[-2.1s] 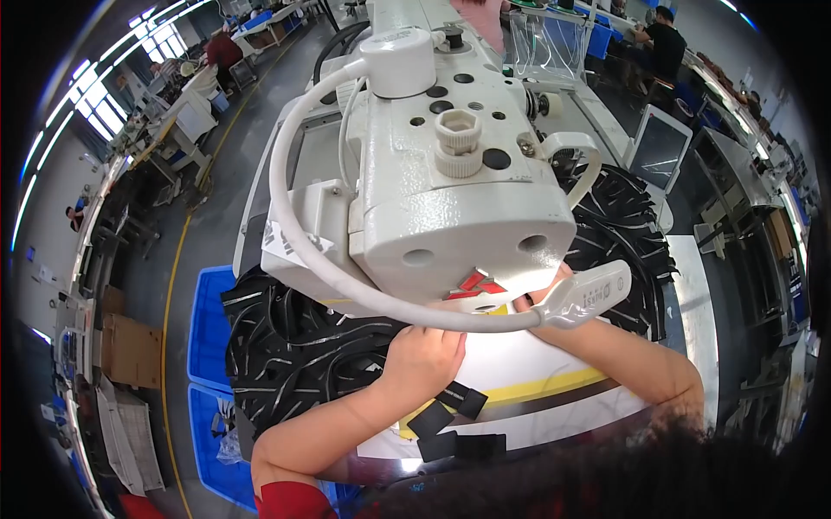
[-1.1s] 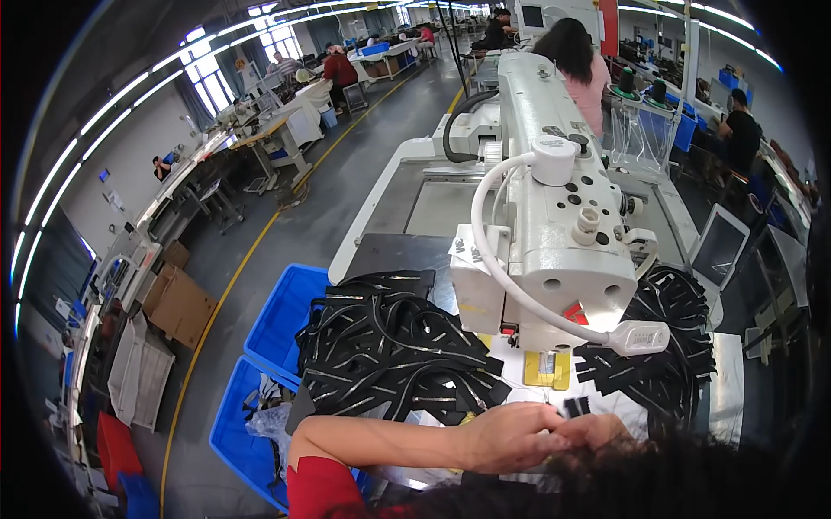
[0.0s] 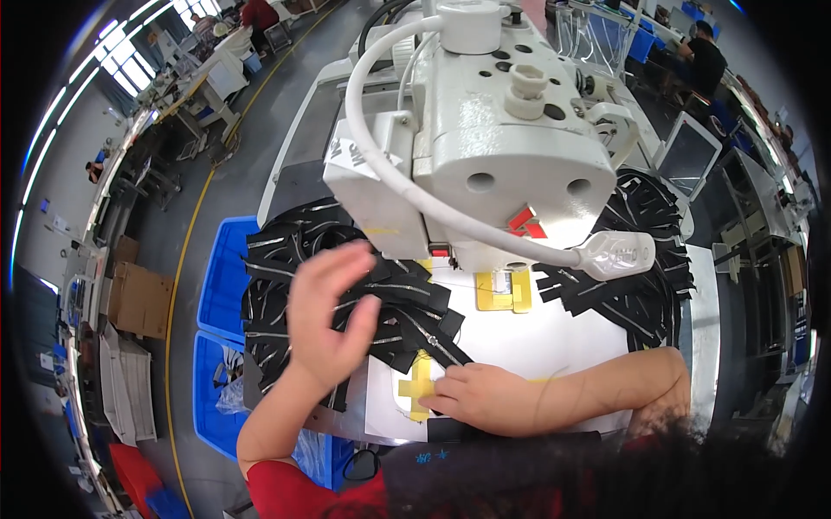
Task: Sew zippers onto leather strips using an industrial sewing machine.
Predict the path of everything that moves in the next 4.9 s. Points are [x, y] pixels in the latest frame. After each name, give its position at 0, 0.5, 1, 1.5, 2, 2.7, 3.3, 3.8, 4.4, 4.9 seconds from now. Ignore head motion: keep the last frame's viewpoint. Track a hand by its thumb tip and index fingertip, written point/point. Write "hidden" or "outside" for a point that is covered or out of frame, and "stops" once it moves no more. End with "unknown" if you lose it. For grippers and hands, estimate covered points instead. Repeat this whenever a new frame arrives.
black leather tab: hidden [507, 340] [664, 177] hidden hidden hidden hidden hidden hidden hidden
black leather tab: hidden hidden hidden hidden [476, 438] [507, 333] [500, 323] [500, 326] stops
left hand: [367, 297]/[368, 262] [502, 344]/[504, 342] [491, 351]/[499, 346] [489, 358]/[497, 354] [500, 345]/[511, 341] [490, 330]/[488, 334] [493, 336]/[501, 318] [487, 333]/[487, 316] [491, 339]/[489, 331] [491, 334]/[486, 329]
right hand: [459, 412]/[431, 400] [520, 358]/[510, 349] [674, 183]/[677, 177] [668, 153]/[670, 149] [492, 455]/[473, 434] [524, 339]/[522, 334] [507, 329]/[517, 322] [508, 335]/[515, 326] [512, 344]/[518, 336] [511, 331]/[511, 328]

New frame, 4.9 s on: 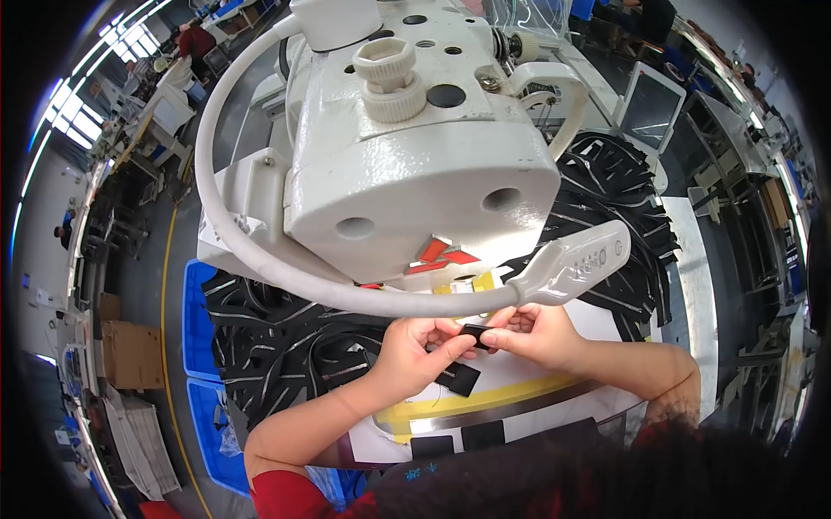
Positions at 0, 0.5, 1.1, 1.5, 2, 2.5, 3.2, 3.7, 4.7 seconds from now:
black leather tab: [476, 336] [481, 345] [480, 341] [476, 345] [475, 350] [482, 349] [476, 344] [503, 358] [459, 317]
left hand: [466, 341]/[459, 336] [474, 351]/[465, 349] [468, 343]/[467, 337] [471, 347]/[469, 341] [471, 354]/[462, 350] [472, 356]/[462, 346] [470, 350]/[463, 344] [462, 340]/[489, 311] [452, 325]/[447, 304]
right hand: [486, 336]/[486, 332] [489, 332]/[479, 325] [500, 328]/[481, 325] [501, 347]/[490, 345] [501, 351]/[495, 352] [503, 339]/[486, 336] [488, 338]/[479, 327] [504, 350]/[505, 346] [477, 317]/[476, 301]

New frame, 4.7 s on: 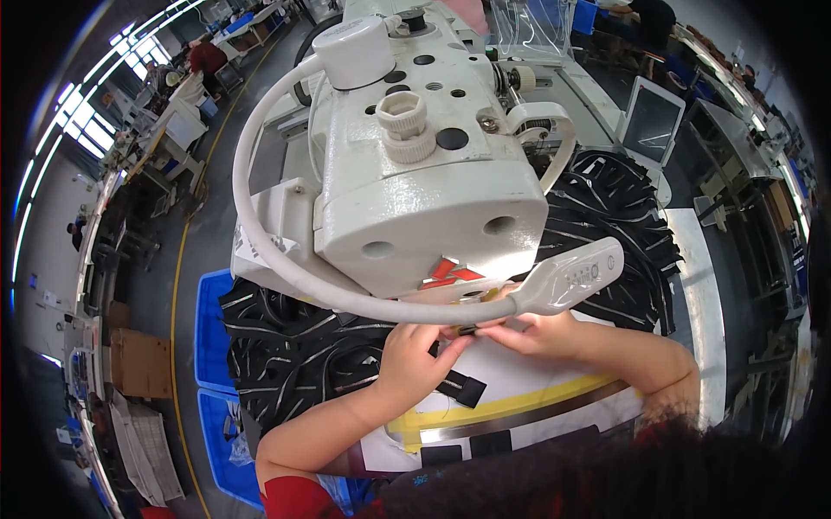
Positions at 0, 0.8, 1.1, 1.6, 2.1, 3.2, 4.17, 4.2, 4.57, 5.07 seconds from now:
black leather tab: [467, 331] [473, 300] [471, 304] [471, 305] hidden [486, 297] hidden hidden hidden hidden
left hand: [461, 339]/[456, 319] [446, 330]/[458, 324] [447, 333]/[455, 315] [450, 329]/[459, 316] [460, 342]/[465, 315] [481, 337]/[477, 305] [479, 337]/[474, 310] [479, 337]/[474, 310] [475, 337]/[474, 308] [473, 340]/[475, 308]
right hand: [484, 331]/[484, 315] [480, 288]/[478, 278] [470, 282]/[465, 267] [488, 308]/[484, 295] [501, 290]/[495, 272] [505, 292]/[499, 288] [503, 310]/[482, 296] [503, 310]/[483, 297] [494, 292]/[489, 280] [484, 295]/[484, 285]

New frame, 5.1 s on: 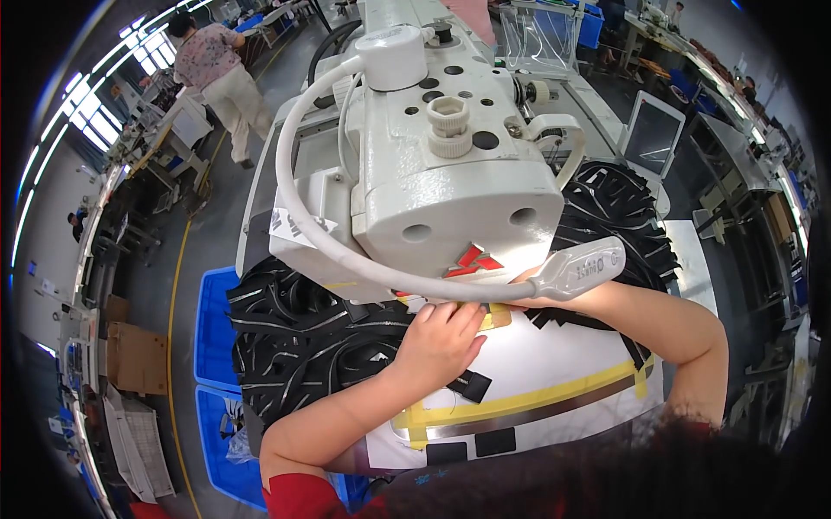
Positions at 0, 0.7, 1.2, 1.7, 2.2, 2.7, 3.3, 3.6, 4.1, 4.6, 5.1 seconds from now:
black zipper: hidden [609, 264] [579, 222] [569, 201] [529, 304] [504, 300] [522, 299] [515, 303] [511, 302] stops
right hand: [492, 296]/[492, 287] [600, 272]/[598, 263] [582, 230]/[583, 221] [584, 200]/[576, 186] [548, 281]/[540, 269] [500, 285]/[495, 259] [511, 305]/[502, 278] [509, 301]/[498, 280] [502, 333]/[492, 303] [503, 336]/[495, 309] [511, 323]/[494, 300]

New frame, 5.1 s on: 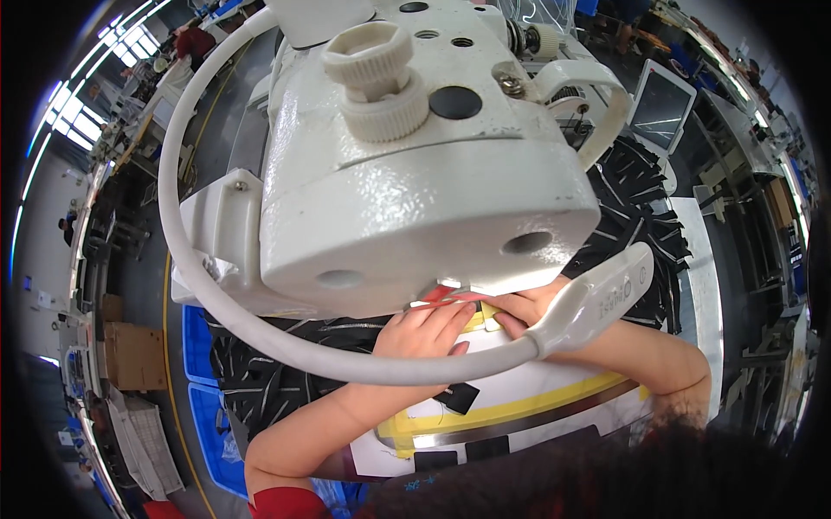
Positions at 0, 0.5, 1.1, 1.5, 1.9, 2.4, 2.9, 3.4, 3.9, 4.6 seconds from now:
black leather tab: [475, 306] [468, 307] [468, 307] [468, 307] [468, 307] [468, 307] [468, 307] [468, 307] [524, 374] hidden
black zipper: [500, 295] [505, 294] hidden hidden hidden hidden [514, 281] [507, 292] [535, 390] [327, 325]
left hand: [460, 346]/[465, 305] [431, 320]/[432, 302] [451, 332]/[463, 304] [456, 338]/[464, 304] [449, 340]/[453, 303] [444, 336]/[444, 303] [451, 328]/[448, 310] [459, 327]/[450, 325] [481, 380]/[481, 368] [275, 315]/[268, 299]
right hand: [504, 318]/[484, 293] [492, 327]/[481, 297] [498, 323]/[487, 302] [502, 324]/[492, 295] [496, 327]/[488, 299] [478, 319]/[453, 277] [503, 270]/[491, 246] [515, 290]/[497, 272] [552, 410]/[529, 416] [492, 453]/[474, 440]

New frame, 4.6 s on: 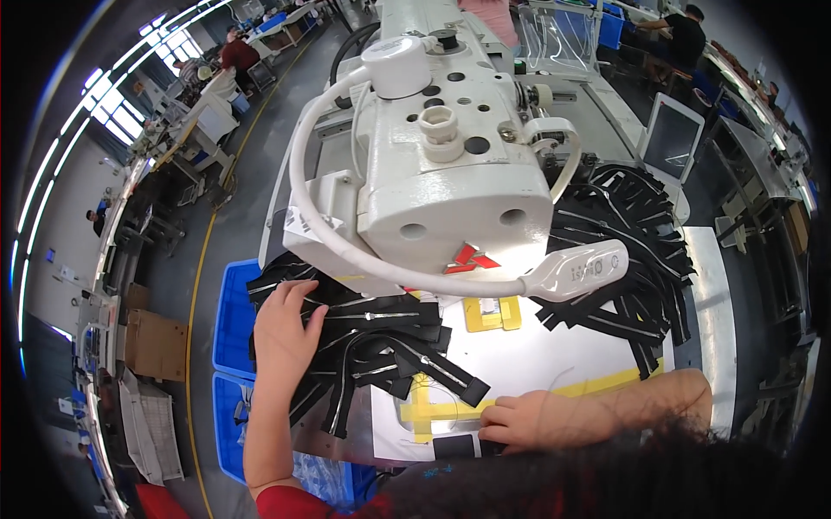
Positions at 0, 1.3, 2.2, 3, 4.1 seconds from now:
black leather tab: [492, 444] [498, 340] [496, 344] [521, 353] [494, 304]
left hand: [323, 302]/[320, 288] [493, 337]/[493, 326] [496, 356]/[493, 343] [497, 356]/[509, 335] [482, 339]/[492, 307]
right hand: [503, 450]/[487, 435] [518, 333]/[505, 319] [503, 346]/[508, 334] [526, 352]/[527, 347] [522, 309]/[520, 305]

